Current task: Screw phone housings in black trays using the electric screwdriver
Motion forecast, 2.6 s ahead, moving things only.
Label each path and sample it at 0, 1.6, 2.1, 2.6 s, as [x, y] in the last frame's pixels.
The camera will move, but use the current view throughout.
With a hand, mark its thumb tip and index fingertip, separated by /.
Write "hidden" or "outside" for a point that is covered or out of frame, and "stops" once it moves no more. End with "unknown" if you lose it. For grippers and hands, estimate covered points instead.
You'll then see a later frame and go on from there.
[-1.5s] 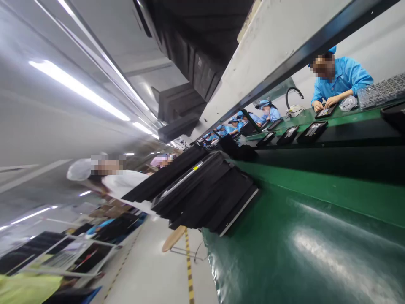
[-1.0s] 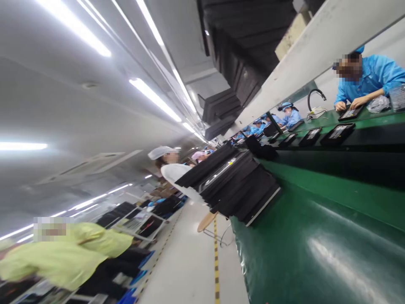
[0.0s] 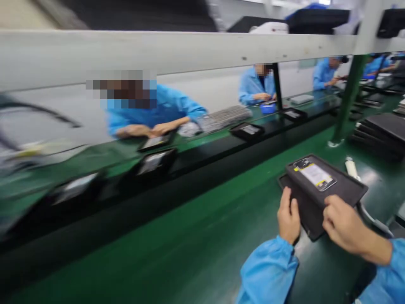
phone housing with white label: [314, 174] hidden hidden [302, 183]
right hand: [328, 212]/[327, 221] outside outside outside

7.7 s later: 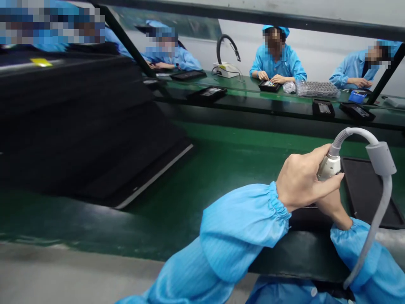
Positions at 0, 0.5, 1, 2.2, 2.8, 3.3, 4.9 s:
white electric screwdriver: [329, 167] [333, 171] [335, 178] [316, 166] [311, 166] [310, 170] [383, 194]
left hand: [341, 175]/[339, 148] [341, 179]/[340, 156] [342, 185]/[340, 158] [324, 171]/[319, 149] [316, 171]/[312, 149] [315, 175]/[311, 152] [278, 157]/[270, 144]
right hand: [305, 177]/[306, 176] [306, 181]/[314, 182] [312, 180]/[312, 182] [293, 175]/[296, 176] [293, 173]/[298, 171] [287, 181]/[294, 178] [352, 184]/[351, 171]

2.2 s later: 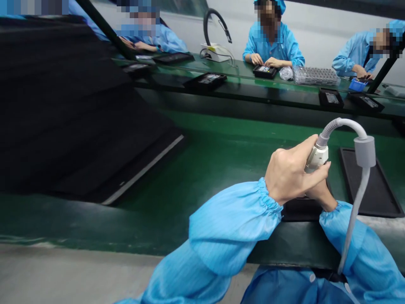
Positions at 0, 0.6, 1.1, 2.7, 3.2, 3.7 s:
white electric screwdriver: [317, 158] [312, 159] [311, 162] [387, 187] hidden hidden
left hand: [327, 164]/[322, 140] [317, 164]/[314, 139] [316, 168]/[313, 143] [276, 149]/[266, 135] [317, 188]/[303, 166] [301, 177]/[295, 158]
right hand: [292, 168]/[295, 169] [292, 165]/[297, 163] [285, 174]/[293, 170] [354, 177]/[354, 163] unknown

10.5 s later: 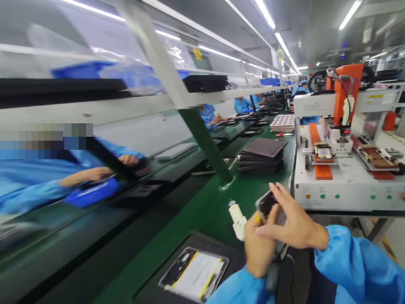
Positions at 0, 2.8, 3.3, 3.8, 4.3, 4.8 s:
phone housing with white label: [194, 274] [194, 274] [194, 274] [194, 274] [194, 274] [213, 248]
left hand: [277, 210]/[277, 210] [302, 254]/[297, 246] outside outside outside outside

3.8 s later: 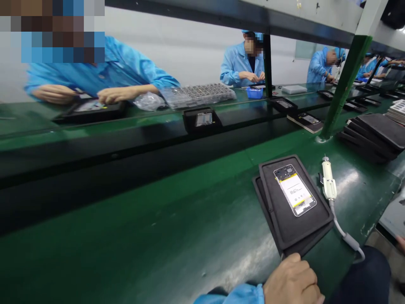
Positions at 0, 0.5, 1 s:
phone housing with white label: [295, 190] [295, 190] [313, 180]
left hand: [325, 298]/[312, 299] [324, 290]/[305, 288] [328, 296]/[312, 294]
right hand: [400, 240]/[398, 241] [286, 207]/[296, 192] [324, 176]/[322, 180]

